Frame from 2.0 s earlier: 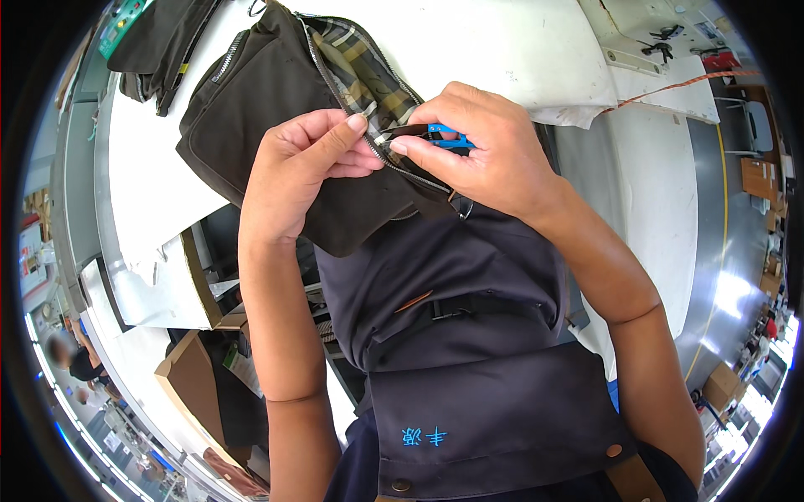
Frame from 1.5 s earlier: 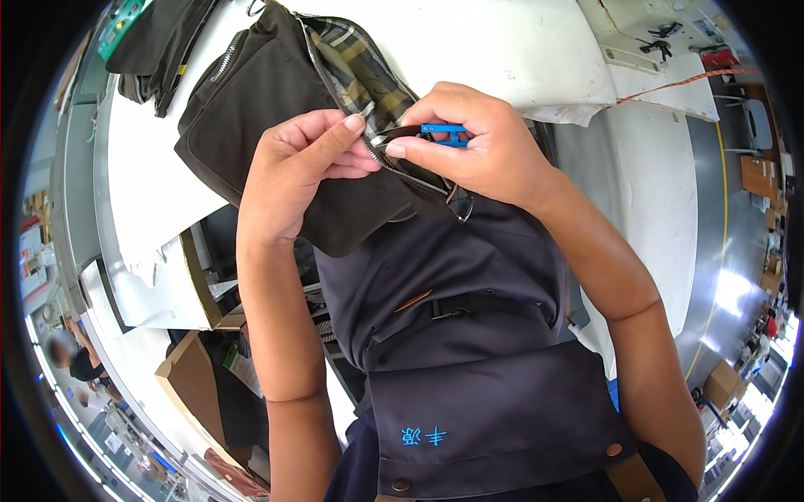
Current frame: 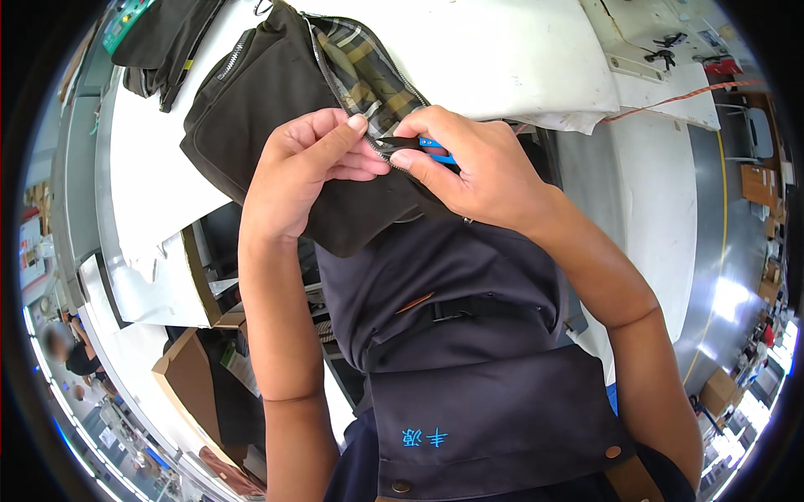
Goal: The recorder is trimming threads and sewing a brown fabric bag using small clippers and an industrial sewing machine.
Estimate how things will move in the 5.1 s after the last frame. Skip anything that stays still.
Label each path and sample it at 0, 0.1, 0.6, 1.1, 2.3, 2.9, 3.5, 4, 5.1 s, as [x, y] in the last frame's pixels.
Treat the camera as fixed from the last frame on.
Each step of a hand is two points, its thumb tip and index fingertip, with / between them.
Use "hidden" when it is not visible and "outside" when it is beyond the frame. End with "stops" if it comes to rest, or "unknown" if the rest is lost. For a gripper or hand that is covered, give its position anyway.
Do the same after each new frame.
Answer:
dark brown zippered fabric bag with plaid lining: [310, 125] [313, 125] [312, 124] [310, 121] [315, 120] [314, 119] [312, 121] [316, 118] [341, 134]
blue thread clippers: [427, 146] [428, 145] [463, 150] [454, 134] [466, 91] [397, 100] [417, 82] [459, 27] [493, 29]
left hand: [359, 114]/[367, 141] [361, 113]/[369, 140] [361, 113]/[377, 130] [365, 114]/[382, 121] [386, 101]/[375, 103] [381, 110]/[373, 103] [380, 113]/[374, 105] [381, 112]/[374, 103] [346, 15]/[352, 1]
right hand: [401, 163]/[412, 135] [402, 159]/[413, 134] [414, 155]/[425, 136] [415, 142]/[414, 116] [431, 99]/[432, 85] [390, 106]/[381, 86] [378, 98]/[390, 98] [415, 29]/[427, 17] [425, 78]/[402, 73]

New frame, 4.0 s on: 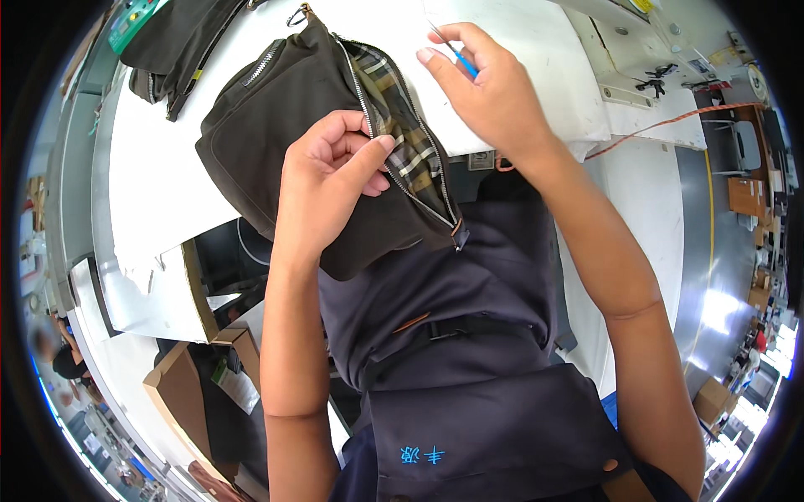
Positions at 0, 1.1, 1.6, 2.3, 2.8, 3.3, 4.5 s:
dark brown zippered fabric bag with plaid lining: [324, 143] [350, 161] [321, 128] [330, 116] [319, 119] [324, 124] [322, 132]
blue thread clippers: [461, 59] [493, 64] stops
left hand: [387, 141]/[379, 131] [361, 45]/[368, 31] [386, 106]/[374, 75] [374, 138]/[368, 110] [369, 131]/[367, 115] [357, 124]/[360, 110] [370, 123]/[369, 104]
right hand: [422, 61]/[432, 49] [432, 112]/[409, 105] [415, 126]/[394, 124] [392, 142]/[404, 150] [407, 123]/[404, 110] [400, 121]/[391, 117] [421, 121]/[428, 116]

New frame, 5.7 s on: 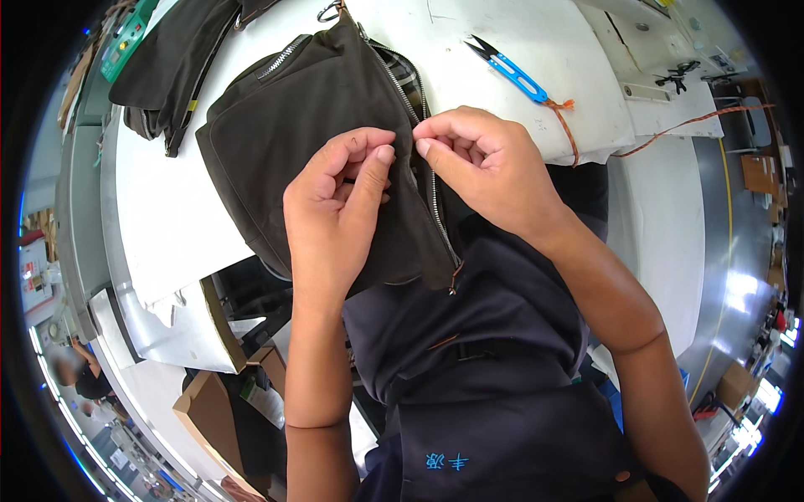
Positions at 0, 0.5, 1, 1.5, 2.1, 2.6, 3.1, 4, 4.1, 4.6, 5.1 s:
left hand: [393, 152]/[387, 139] [398, 136]/[394, 137] [396, 145]/[391, 135] [392, 152]/[382, 150] [388, 147]/[384, 139] [383, 150]/[377, 144] [401, 146]/[379, 142] [381, 150]/[379, 138] [384, 150]/[382, 138] [383, 147]/[378, 126] [371, 155]/[370, 132]
right hand: [424, 150]/[425, 143] [422, 153]/[419, 148] [417, 179]/[416, 160] [425, 170]/[416, 153] [423, 170]/[414, 155] [422, 172]/[415, 157] [423, 187]/[417, 172] [406, 147]/[413, 141] [408, 149]/[412, 143] [425, 134]/[433, 123] [422, 126]/[426, 119]

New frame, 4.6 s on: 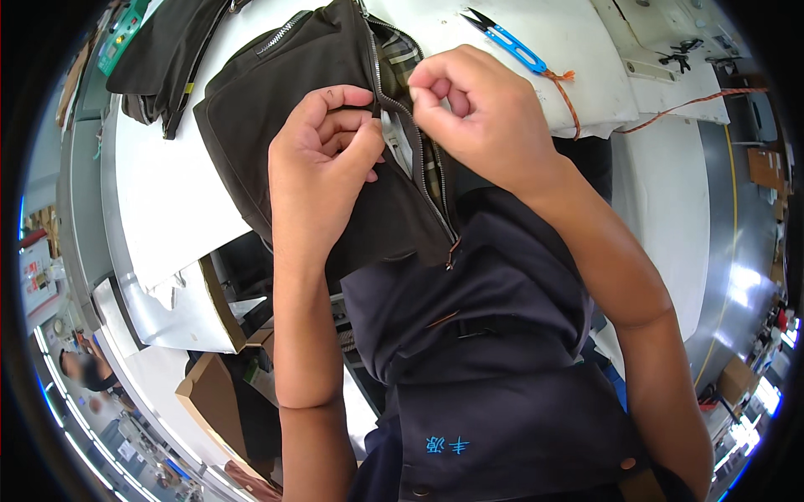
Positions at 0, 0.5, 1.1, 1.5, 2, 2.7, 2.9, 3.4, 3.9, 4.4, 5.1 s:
dark brown zippered fabric bag with plaid lining: [327, 136] [326, 135] [328, 132] [329, 134] [329, 127] [326, 131] [329, 128] [332, 123] [340, 123] [348, 120] [334, 131]
left hand: [374, 119]/[369, 99] [362, 126]/[360, 104] [369, 113]/[371, 94] [374, 115]/[376, 94] [384, 116]/[378, 93] [420, 123]/[384, 101] [420, 125]/[391, 104] [370, 100]/[365, 102] [343, 87]/[340, 90] [403, 132]/[373, 88] [370, 121]/[373, 97]
right hand: [417, 104]/[423, 93] [413, 95]/[417, 90] [401, 100]/[400, 89] [421, 119]/[427, 114] [407, 104]/[406, 88] [413, 93]/[410, 84] [414, 91]/[409, 85] [408, 97]/[404, 89] [404, 100]/[401, 89] [407, 102]/[406, 89] [403, 106]/[405, 96]

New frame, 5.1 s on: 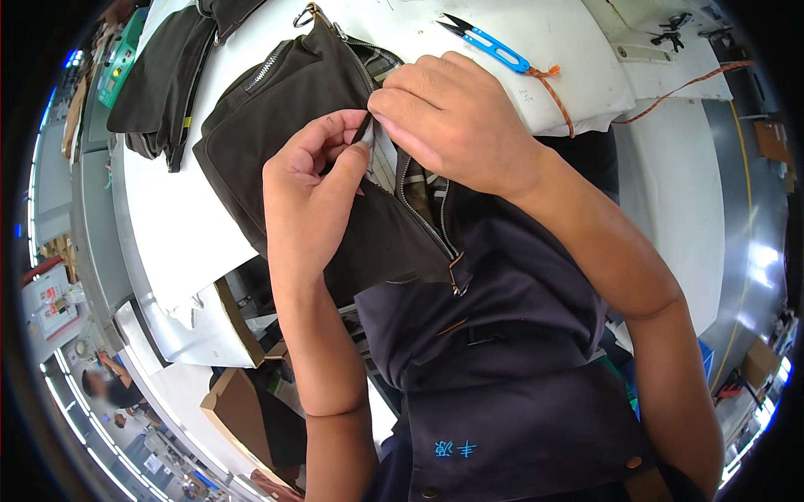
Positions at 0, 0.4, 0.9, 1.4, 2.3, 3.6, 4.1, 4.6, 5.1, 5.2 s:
left hand: [361, 141]/[363, 115] [370, 128]/[366, 117] [362, 124]/[365, 117] unknown
right hand: [392, 122]/[391, 113] [420, 138]/[424, 131] [400, 119]/[398, 105] [395, 116]/[388, 108] [401, 118]/[397, 109] [390, 129]/[386, 111] [387, 119]/[391, 112] [396, 123]/[389, 110] [421, 158]/[431, 151] [418, 162]/[430, 156]

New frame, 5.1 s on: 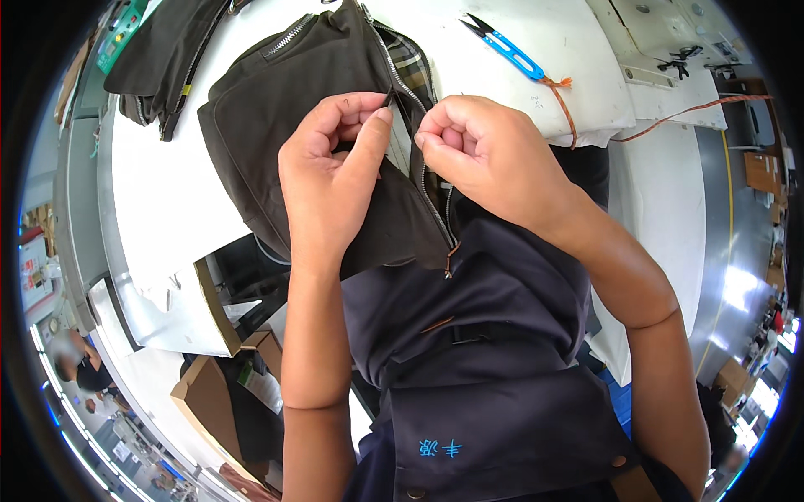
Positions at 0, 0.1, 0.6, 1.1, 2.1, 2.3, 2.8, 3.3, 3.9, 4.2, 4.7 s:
dark brown zippered fabric bag with plaid lining: [329, 138] [330, 136] [328, 136] [334, 132] [332, 136] [337, 125] [333, 132] [335, 147] [339, 140] [327, 100] [353, 74]
left hand: [386, 115]/[382, 103] [387, 115]/[382, 103] [382, 116]/[382, 103] [384, 116]/[381, 103] [386, 116]/[387, 108] [393, 111]/[391, 106] [395, 104]/[379, 102] [348, 72]/[351, 55] [401, 18]/[372, 24] outside outside
right hand: [429, 149]/[440, 144] [426, 153]/[438, 149] [412, 169]/[421, 162] [418, 111]/[413, 95] [421, 120]/[424, 115] [421, 147]/[425, 139] [438, 111]/[431, 101] [409, 89]/[409, 98] [401, 97]/[392, 96] [398, 59]/[390, 65] [399, 23]/[381, 32]

